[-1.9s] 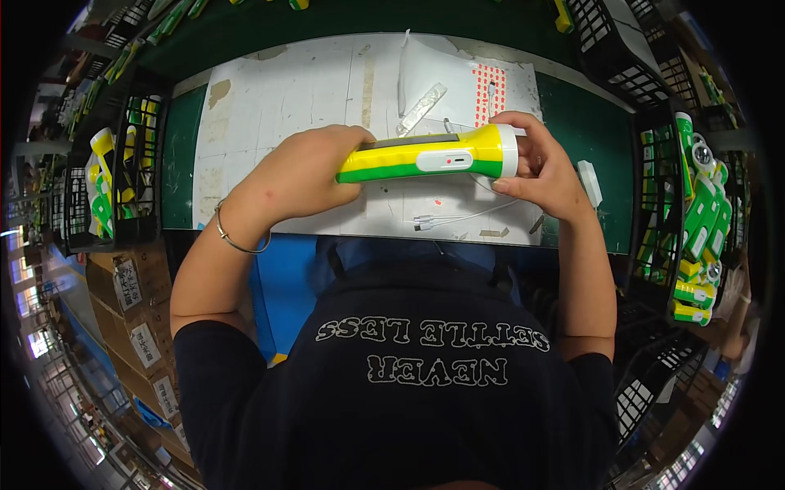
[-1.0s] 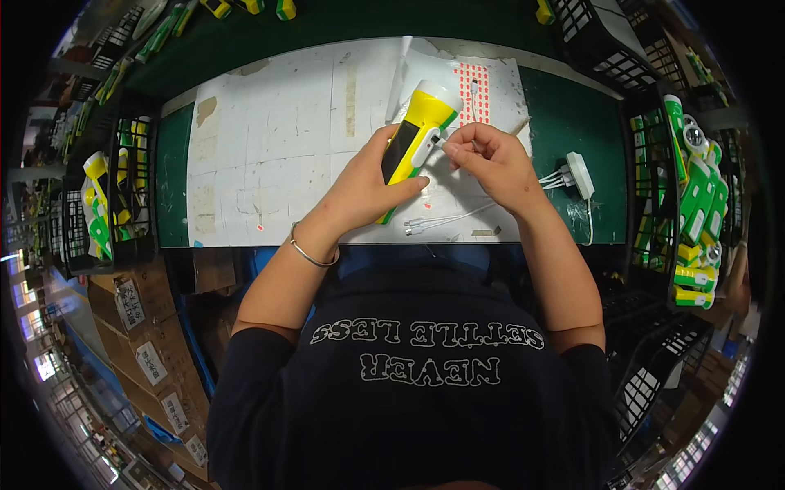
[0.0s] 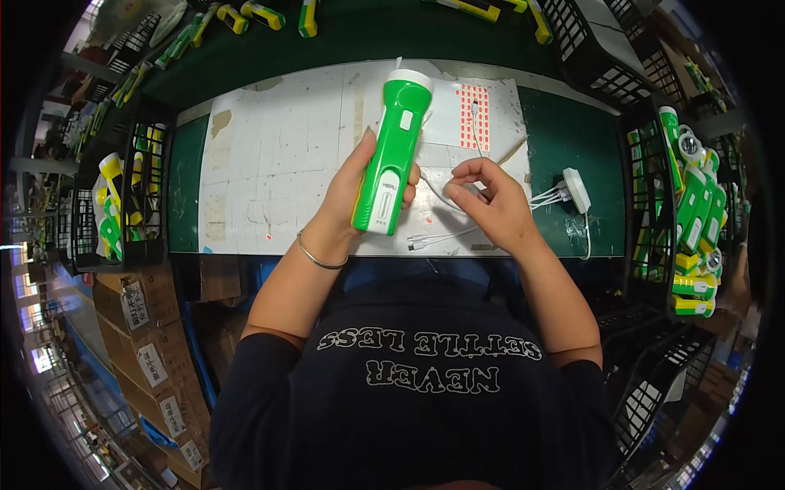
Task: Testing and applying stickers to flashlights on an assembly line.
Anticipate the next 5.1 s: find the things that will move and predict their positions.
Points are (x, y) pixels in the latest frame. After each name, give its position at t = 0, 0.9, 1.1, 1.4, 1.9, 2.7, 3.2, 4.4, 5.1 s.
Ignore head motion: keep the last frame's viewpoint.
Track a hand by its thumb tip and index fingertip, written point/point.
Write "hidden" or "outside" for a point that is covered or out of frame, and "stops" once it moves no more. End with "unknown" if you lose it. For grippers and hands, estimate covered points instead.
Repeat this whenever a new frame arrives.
green and yellow flashlight: (392, 153) (467, 174) (472, 165) (653, 125) (722, 176) hidden hidden hidden hidden
green and yellow flashlight: (538, 21) (538, 21) (538, 21) (538, 21) (538, 21) (538, 21) (539, 18) (429, 145) (454, 194)
left hand: (372, 137)/(414, 137) (471, 216)/(458, 141) (471, 209)/(458, 133) (431, 171)/(425, 123) (441, 165)/(443, 125) (444, 133)/(450, 110) (430, 136)/(436, 117) (419, 105)/(445, 124) (437, 107)/(468, 114)
right hand: (450, 193)/(457, 183) (456, 209)/(462, 165) (460, 218)/(476, 180) (639, 184)/(643, 177) (712, 186)/(723, 201) (694, 94)/(702, 98) (532, 42)/(544, 44) (476, 185)/(458, 188) (451, 252)/(429, 253)

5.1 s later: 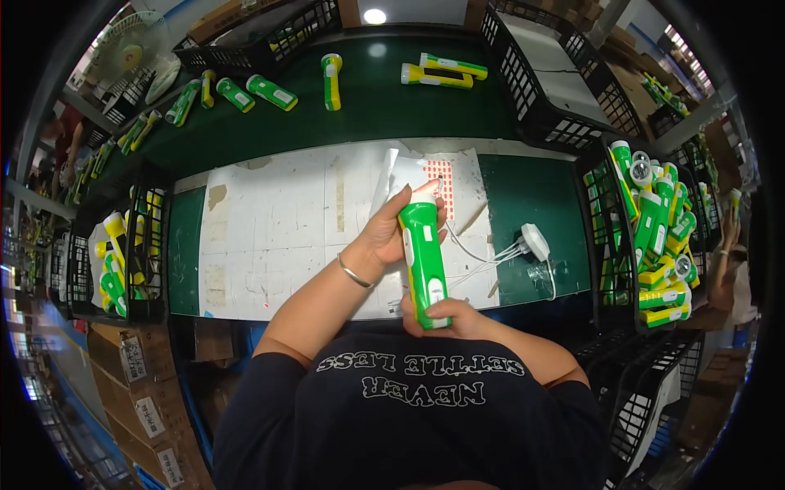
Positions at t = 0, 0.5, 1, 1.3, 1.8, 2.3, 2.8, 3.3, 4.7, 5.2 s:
green and yellow flashlight: (424, 262) (421, 265) (426, 257) (408, 231) (399, 241) (396, 244) (406, 252) (395, 263) (392, 256) (395, 251)
white charging cable: (464, 276) (464, 276) (464, 276) hidden hidden hidden hidden hidden (447, 275) (452, 278)
left hand: (407, 188)/(433, 190) (435, 211)/(438, 201) (427, 229)/(434, 228) (410, 213)/(417, 211) (369, 204)/(412, 219) (405, 227)/(403, 212) (374, 283)/(383, 240) (365, 293)/(376, 258) (407, 272)/(389, 229) (405, 274)/(388, 228)
right hand: (424, 310)/(407, 312) (396, 318)/(403, 328) (406, 299)/(404, 308) (442, 267)/(443, 269) (423, 310)/(429, 302) (409, 271)/(442, 279) (450, 263)/(448, 212) (434, 277)/(428, 222) (424, 253)/(423, 254) (425, 260)/(428, 262)

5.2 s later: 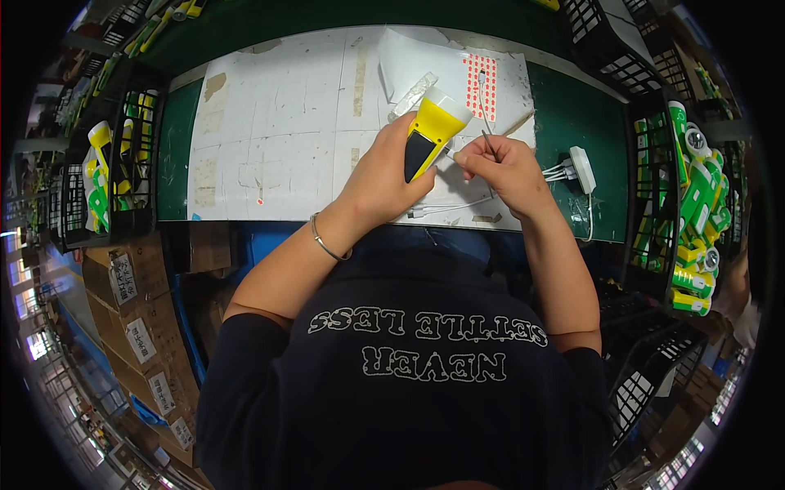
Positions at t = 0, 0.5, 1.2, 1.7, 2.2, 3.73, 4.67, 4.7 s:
green and yellow flashlight: (423, 145) (432, 148) (414, 152) (447, 175) (424, 163) (449, 183) (458, 177) (458, 179)
left hand: (432, 173)/(417, 116) (438, 177)/(424, 122) (428, 182)/(413, 123) (449, 207)/(448, 152) (434, 132)/(447, 134) (449, 97)/(467, 99) (463, 150)/(472, 138) (462, 151)/(472, 138)
right hand: (459, 161)/(461, 164) (464, 159)/(467, 167) (485, 130)/(480, 126) (467, 118)/(473, 134) (512, 140)/(482, 151) (431, 250)/(420, 263) (416, 239)/(420, 248) (416, 240)/(420, 249)

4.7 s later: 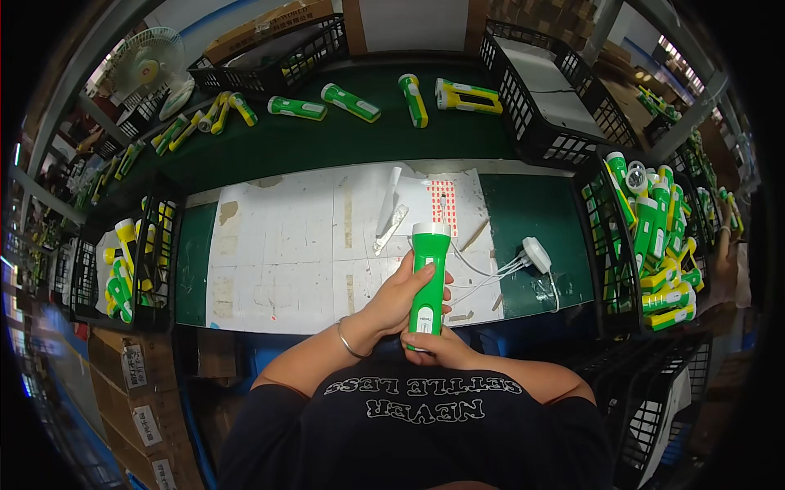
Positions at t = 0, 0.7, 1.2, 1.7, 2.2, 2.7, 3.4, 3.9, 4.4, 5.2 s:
green and yellow flashlight: (427, 287) (410, 255) (435, 276) (629, 197) (674, 224) (668, 184) hidden hidden hidden hidden
green and yellow flashlight: (413, 100) (413, 100) (413, 100) (413, 100) (413, 100) (413, 100) (419, 135) (408, 227) (417, 233) (411, 249)
left hand: (429, 264)/(438, 252) (388, 235)/(412, 214) (444, 306)/(429, 239) (398, 243)/(392, 213) (409, 235)/(412, 213) (410, 212)/(415, 197) (384, 158)/(413, 159) (400, 194)/(419, 205) (416, 206)/(426, 211) (419, 228)/(423, 220)
right hand: (403, 338)/(408, 346) (419, 315)/(438, 286) (426, 301)/(436, 260) (606, 222)/(619, 230) (668, 232)/(678, 258) (585, 128)/(597, 130) (455, 202)/(442, 156) (456, 261)/(449, 250) (441, 254)/(447, 253) (420, 264)/(449, 267)

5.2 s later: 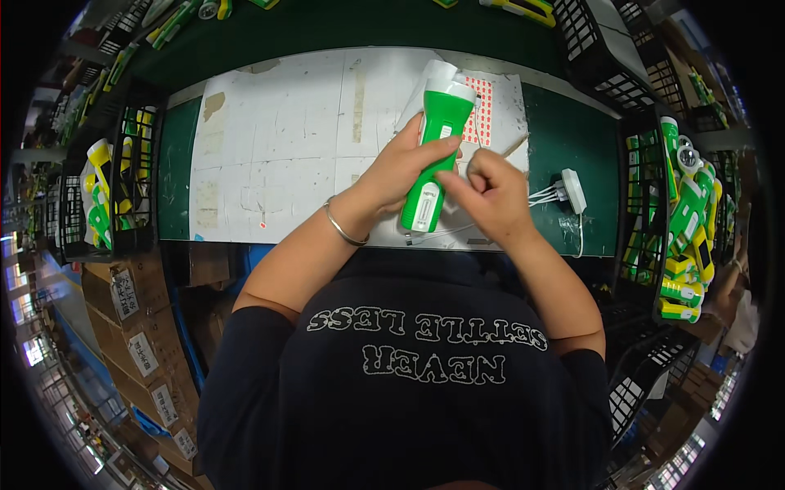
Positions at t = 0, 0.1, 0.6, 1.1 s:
green and yellow flashlight: (437, 157) (431, 162) (434, 167) (408, 171)
white charging cable: (478, 203) (478, 203) (478, 203) (474, 186)
left hand: (452, 134)/(456, 125) (454, 144)/(451, 129) (380, 201)/(385, 170) (411, 209)/(401, 159)
right hand: (447, 178)/(481, 188) (470, 158)/(501, 179) (483, 195)/(481, 133) (448, 164)/(458, 146)

